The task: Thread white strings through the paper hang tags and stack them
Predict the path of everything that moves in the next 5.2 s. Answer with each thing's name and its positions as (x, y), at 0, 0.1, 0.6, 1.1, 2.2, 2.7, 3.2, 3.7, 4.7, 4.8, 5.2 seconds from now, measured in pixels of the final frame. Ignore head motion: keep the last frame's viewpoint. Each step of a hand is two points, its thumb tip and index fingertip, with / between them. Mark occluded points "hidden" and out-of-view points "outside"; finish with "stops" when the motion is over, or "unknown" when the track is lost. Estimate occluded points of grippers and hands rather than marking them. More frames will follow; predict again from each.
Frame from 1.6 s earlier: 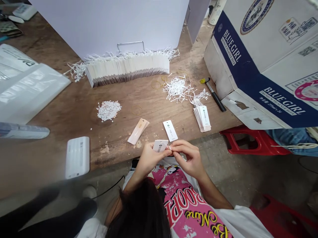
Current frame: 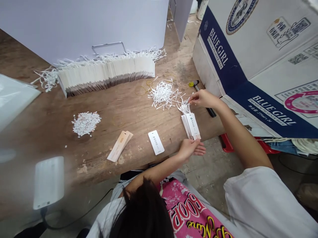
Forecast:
white printed hang tag: (156, 142) (156, 142) (156, 142) (158, 145) (133, 161) (134, 161) (130, 137) (132, 151) (139, 151) (141, 152) (146, 155)
peach hang tag: (119, 145) (119, 145) (121, 145) (119, 146) (134, 181) (132, 181) (121, 126) (126, 140) (136, 142) (140, 142) (145, 145)
white string with fastener: hidden hidden hidden hidden (155, 102) (162, 90) (152, 135) (165, 151) (181, 169) (181, 168) (176, 180)
left hand: (199, 139)/(205, 147) (201, 145)/(207, 153) (119, 144)/(117, 140) (115, 149)/(115, 145) (131, 159)/(127, 154) (130, 159)/(126, 149) (135, 150)/(141, 138) (143, 167)/(145, 163) (150, 170)/(152, 170) (152, 172)/(154, 173) (154, 176)/(156, 177)
right hand: (190, 103)/(188, 104) (189, 102)/(186, 100) (160, 160)/(154, 154) (164, 160)/(158, 160) (156, 105)/(154, 106) (163, 87)/(161, 83) unknown

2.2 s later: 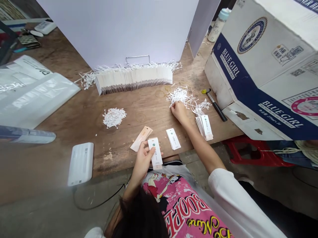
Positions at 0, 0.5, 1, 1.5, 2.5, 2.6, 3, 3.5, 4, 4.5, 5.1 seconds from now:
white printed hang tag: (155, 151) (155, 151) (159, 126) (162, 136) (168, 137) (170, 138) (173, 141) (171, 142) (169, 143) (162, 143) (167, 147)
peach hang tag: (157, 167) (156, 167) (157, 115) (162, 125) (169, 127) (171, 128) (175, 130) (173, 132) (171, 132) (160, 136) hidden
white string with fastener: (173, 103) (184, 93) (205, 107) (202, 127) (217, 137) (217, 137) (209, 150) (204, 140) (198, 141) (174, 147) (177, 149)
left hand: (158, 146)/(152, 144) (157, 146)/(150, 140) (169, 133)/(172, 125) (178, 144)/(179, 142) (183, 148)/(183, 150) (184, 149)/(184, 152) (186, 152)/(185, 156) (183, 151)/(182, 156) (181, 151)/(180, 155) (162, 147)/(159, 137) (172, 153)/(178, 147)
right hand: (173, 106)/(172, 107) (185, 89)/(183, 87) (230, 94)/(219, 100) (228, 109)/(224, 111) (258, 131)/(258, 130) (259, 129)/(257, 128) (284, 141)/(270, 121) (242, 125)/(240, 119) (225, 121)/(226, 116) (175, 145)/(176, 147) (178, 146)/(178, 150)

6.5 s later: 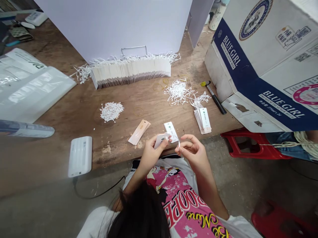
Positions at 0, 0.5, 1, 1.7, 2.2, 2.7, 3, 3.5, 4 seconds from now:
white printed hang tag: (161, 140) (160, 143) (161, 144) (165, 141) (162, 142) (162, 145) (163, 143) (164, 143) (177, 142)
white string with fastener: (179, 143) (177, 140) (178, 139) (184, 138) (177, 137) (173, 141) (173, 141) (174, 139) (191, 141)
left hand: (168, 139)/(169, 138) (171, 143)/(169, 144) (169, 144)/(167, 145) (163, 142)/(167, 140) (167, 143)/(167, 141) (169, 146)/(167, 142) (170, 148)/(165, 141) (170, 147)/(164, 137) (180, 143)/(181, 142)
right hand: (178, 148)/(181, 140) (179, 145)/(180, 136) (185, 142)/(185, 142) (197, 140)/(196, 147) (173, 147)/(175, 146) (172, 145)/(172, 144) (170, 146)/(170, 146) (173, 151)/(171, 149) (195, 146)/(195, 147)

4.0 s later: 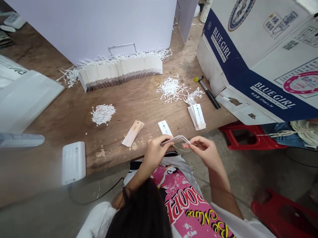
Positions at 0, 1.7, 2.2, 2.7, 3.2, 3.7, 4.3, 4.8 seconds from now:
white printed hang tag: (169, 141) (198, 116) stops
white printed hang tag: (165, 129) (165, 129) (165, 129) (164, 132) (170, 129) (144, 137) (134, 136) (146, 112)
peach hang tag: (133, 133) (133, 133) (133, 133) (133, 133) (144, 135) (149, 151) (137, 150) hidden
white string with fastener: hidden hidden hidden hidden hidden hidden (171, 85) (165, 101)
left hand: (173, 142)/(174, 140) (127, 129)/(126, 127) (129, 134)/(128, 130) (129, 134)/(130, 132) (144, 136)/(141, 130) (143, 133)/(138, 128) (132, 132)/(129, 125) (160, 122)/(158, 110)

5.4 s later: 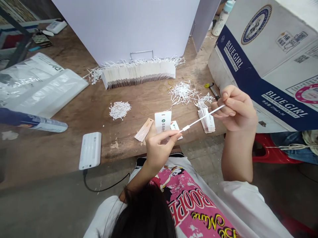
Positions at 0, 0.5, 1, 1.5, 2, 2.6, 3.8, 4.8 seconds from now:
white printed hang tag: (163, 124) (160, 124) (159, 125) (166, 129) (164, 130) (167, 133) (177, 139) (169, 142)
white string with fastener: (203, 118) (197, 123) (199, 123) (200, 129) (197, 129) (173, 132) (190, 136) (180, 139)
left hand: (180, 133)/(180, 131) (174, 133)/(174, 136) (171, 133)/(172, 135) (176, 136)/(176, 139) (174, 136)/(173, 139) (165, 135)/(168, 129) (172, 141)/(178, 138) (180, 149)/(176, 145)
right hand: (226, 100)/(227, 100) (220, 115)/(218, 113) (227, 114)/(227, 111) (230, 124)/(225, 126) (229, 123)/(221, 122) (173, 130)/(172, 135) (196, 137)/(196, 135) (182, 145)/(182, 144)

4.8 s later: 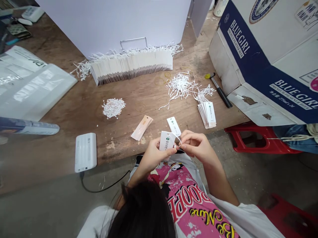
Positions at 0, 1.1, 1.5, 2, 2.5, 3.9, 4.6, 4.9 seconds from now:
white printed hang tag: (167, 141) (175, 140) (194, 137) (212, 118) (210, 113) stops
white string with fastener: (178, 139) (182, 144) (214, 132) (218, 99) (206, 93) hidden hidden hidden
white printed hang tag: (174, 126) (174, 126) (174, 126) (174, 126) (174, 126) (174, 127) (155, 138) (151, 137)
peach hang tag: (141, 128) (141, 128) (141, 128) (141, 128) (141, 128) (143, 127) (154, 123) (151, 150)
left hand: (178, 149)/(174, 145) (187, 146)/(176, 135) (198, 138)/(199, 137) (217, 128)/(215, 127) (226, 133)/(221, 139) (136, 128)/(137, 127) (152, 133)/(152, 127) (148, 133)/(149, 134)
right hand: (180, 146)/(180, 145) (181, 145)/(182, 146) (222, 132)/(219, 133) (220, 94)/(217, 96) (206, 90)/(202, 88) (182, 134)/(178, 127) (160, 154)/(153, 150) (180, 100)/(175, 99)

